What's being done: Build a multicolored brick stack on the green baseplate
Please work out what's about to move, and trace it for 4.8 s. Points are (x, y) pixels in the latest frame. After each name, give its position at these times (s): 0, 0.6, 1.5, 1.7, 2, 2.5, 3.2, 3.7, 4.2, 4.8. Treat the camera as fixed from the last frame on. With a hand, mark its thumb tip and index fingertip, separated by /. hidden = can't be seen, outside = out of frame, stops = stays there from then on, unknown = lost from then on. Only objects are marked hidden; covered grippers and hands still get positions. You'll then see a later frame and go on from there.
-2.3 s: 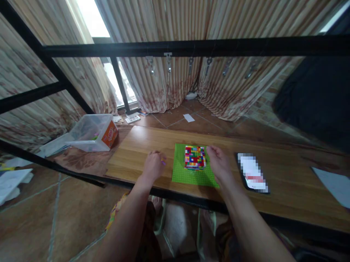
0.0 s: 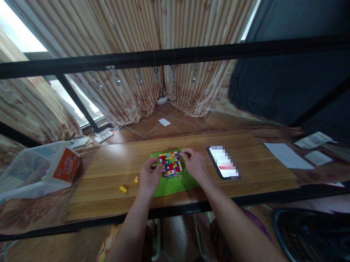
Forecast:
small yellow brick: (136, 180) (136, 180) (136, 180) (136, 180) (136, 180) (136, 180) (136, 180) (136, 180) (137, 180) (149, 167)
small pink brick: (138, 178) (138, 178) (138, 178) (138, 178) (138, 178) (138, 178) (138, 178) (138, 178) (143, 172) (150, 164)
left hand: (162, 164)/(160, 160) (164, 166)/(162, 161) (164, 167)/(163, 162) (164, 167)/(163, 162) (165, 167)/(163, 162) (164, 167)/(163, 162) (164, 169)/(164, 164) (162, 169)/(162, 164) (138, 180)/(138, 179) (151, 166)/(152, 167)
right hand: (182, 153)/(180, 155) (178, 155)/(176, 156) (179, 151)/(179, 153) (177, 151)/(178, 153) (176, 152)/(176, 153) (176, 152)/(175, 154) (174, 151)/(174, 153) (174, 151)/(173, 154) (179, 149)/(179, 148) (172, 151)/(170, 151)

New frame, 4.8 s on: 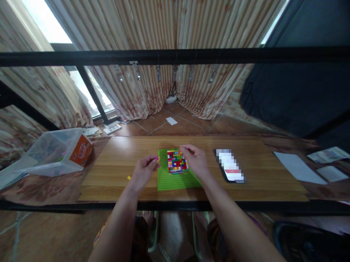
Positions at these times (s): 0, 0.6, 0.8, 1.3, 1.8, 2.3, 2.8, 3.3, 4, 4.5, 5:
small yellow brick: (158, 160) (173, 156) hidden hidden hidden hidden hidden hidden hidden hidden hidden
small pink brick: (159, 157) (173, 153) (173, 153) (174, 156) (172, 157) hidden hidden hidden hidden hidden (178, 156)
left hand: (160, 159)/(160, 161) (172, 155)/(173, 156) (175, 156)/(173, 156) (175, 158)/(174, 160) (174, 159)/(173, 161) (182, 169)/(181, 157) (190, 170)/(188, 156) (191, 170)/(186, 155) (192, 170)/(187, 155) (191, 169)/(186, 156) (183, 158)/(178, 152)
right hand: (181, 148)/(179, 148) (174, 156)/(173, 156) (174, 155)/(173, 157) (174, 157)/(173, 160) (185, 153)/(183, 153) (185, 153)/(183, 153) (185, 154)/(183, 153) (185, 152)/(185, 151) (184, 152)/(185, 151) (184, 152)/(184, 151) (185, 149)/(184, 153)

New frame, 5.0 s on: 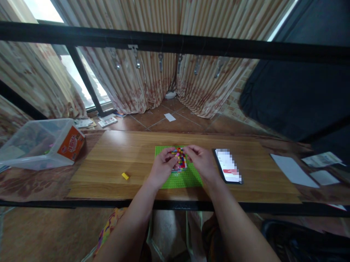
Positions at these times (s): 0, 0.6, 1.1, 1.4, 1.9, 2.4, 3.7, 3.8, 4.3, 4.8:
left hand: (182, 157)/(177, 150) (181, 157)/(175, 151) (180, 155)/(177, 155) (181, 156)/(178, 157) (180, 158)/(178, 159) (178, 157)/(178, 158) (167, 160)/(172, 154) stops
right hand: (185, 148)/(182, 151) (178, 154)/(176, 156) (178, 154)/(176, 154) (177, 154)/(176, 155) (178, 156)/(178, 158) (182, 153)/(181, 153) (181, 152)/(180, 153) (181, 152)/(180, 152) (183, 148)/(183, 148) (180, 149)/(180, 148)

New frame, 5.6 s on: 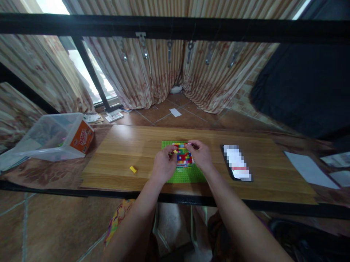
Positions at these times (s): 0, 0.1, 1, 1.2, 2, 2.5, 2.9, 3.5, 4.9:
small yellow brick: (175, 151) (175, 152) (177, 149) (179, 148) (180, 148) (181, 145) (181, 147) stops
right hand: (186, 144)/(186, 144) (186, 144)/(186, 144) (185, 148)/(180, 148) (183, 149)/(179, 149) stops

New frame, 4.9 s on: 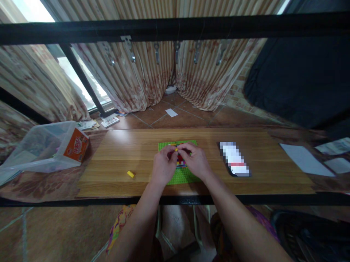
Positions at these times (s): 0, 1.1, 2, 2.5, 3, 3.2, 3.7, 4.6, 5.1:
small yellow brick: (176, 149) (182, 145) (182, 145) (182, 145) (182, 145) (182, 145) (182, 145) hidden hidden
right hand: (179, 150)/(176, 151) (184, 146)/(181, 147) (184, 147)/(181, 146) (184, 146)/(184, 142) (184, 146)/(183, 141) (184, 146)/(183, 141) (184, 146)/(183, 141) (184, 145)/(182, 142) (188, 141)/(182, 142)

